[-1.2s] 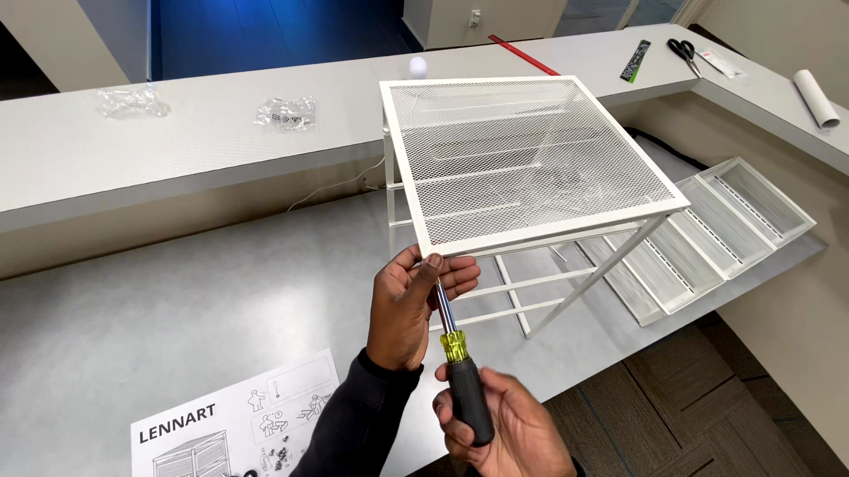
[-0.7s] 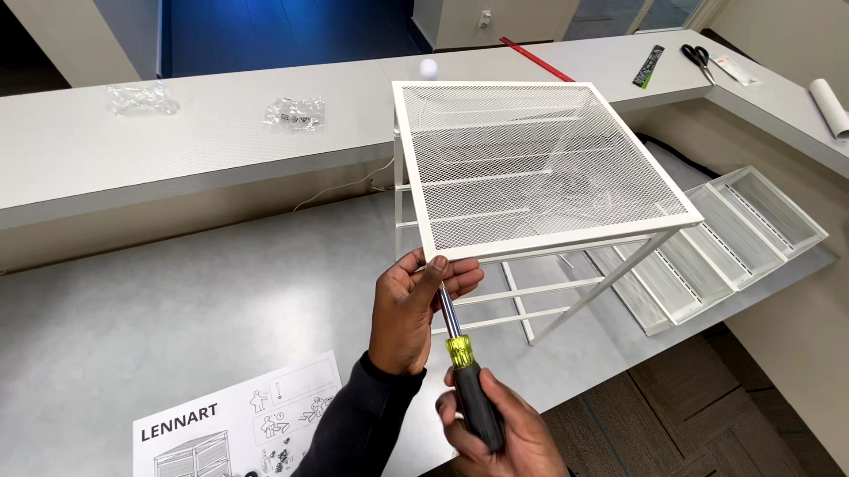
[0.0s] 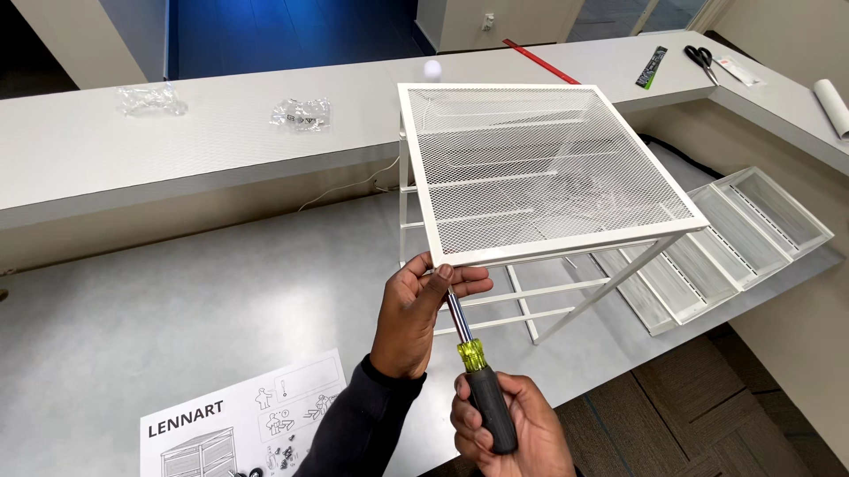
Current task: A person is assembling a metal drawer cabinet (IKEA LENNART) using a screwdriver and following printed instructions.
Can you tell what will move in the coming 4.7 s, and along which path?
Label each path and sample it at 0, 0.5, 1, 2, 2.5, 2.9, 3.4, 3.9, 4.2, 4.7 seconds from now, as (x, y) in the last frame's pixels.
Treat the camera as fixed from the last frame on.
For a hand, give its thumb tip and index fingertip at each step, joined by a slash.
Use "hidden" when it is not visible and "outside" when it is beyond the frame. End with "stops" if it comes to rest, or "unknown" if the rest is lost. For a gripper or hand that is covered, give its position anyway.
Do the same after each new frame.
screwdriver with black and yellow-green handle: (474, 360) (478, 370) (473, 370) (475, 371) (473, 368) (469, 369) (469, 367) (468, 368) (471, 375) (482, 423)
left hand: (448, 264)/(452, 260) (451, 274)/(462, 266) (440, 271)/(444, 281) (443, 268)/(450, 278) (444, 267)/(450, 279) (446, 267)/(454, 277) (457, 269)/(459, 271) (454, 273)/(465, 270) (451, 281)/(468, 263) (367, 379)/(384, 384)
right hand: (495, 371)/(459, 392) (502, 374)/(458, 381) (494, 385)/(462, 379) (493, 388)/(452, 378) (492, 384)/(451, 374) (478, 394)/(463, 365) (483, 388)/(451, 379) (490, 382)/(443, 375) (476, 402)/(452, 379) (485, 451)/(473, 426)

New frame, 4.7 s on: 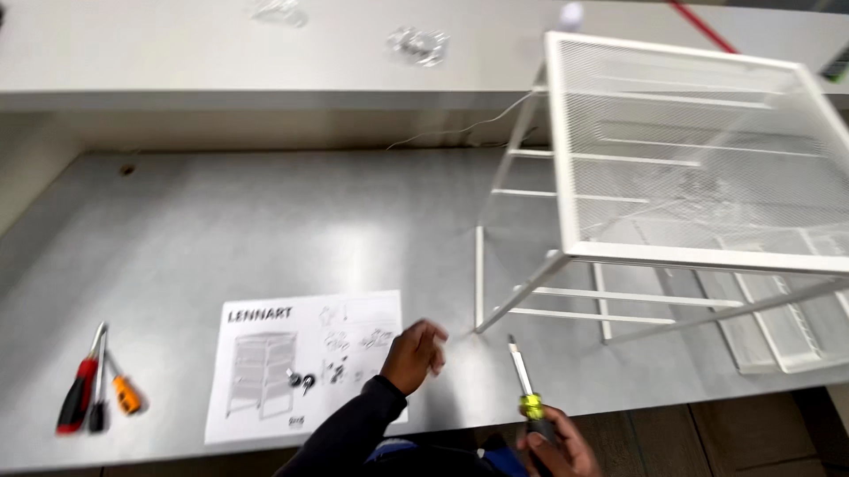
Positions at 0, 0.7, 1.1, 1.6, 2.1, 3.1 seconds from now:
screwdriver with black and yellow-green handle: (532, 408) (512, 407) (550, 421) (584, 447) (607, 450) (729, 454)
white mesh top panel: (710, 148) (710, 148) (710, 148) (703, 145) (833, 93) outside
left hand: (427, 330)/(441, 340) (334, 355)/(324, 344) (431, 289)/(430, 280) (574, 145)/(573, 139) (583, 87)/(604, 80) outside/(831, 384)
right hand: (529, 436)/(520, 408) (511, 427)/(504, 411) (528, 437)/(531, 432) (560, 460)/(566, 455) (584, 465)/(591, 456) (703, 458)/(705, 452)

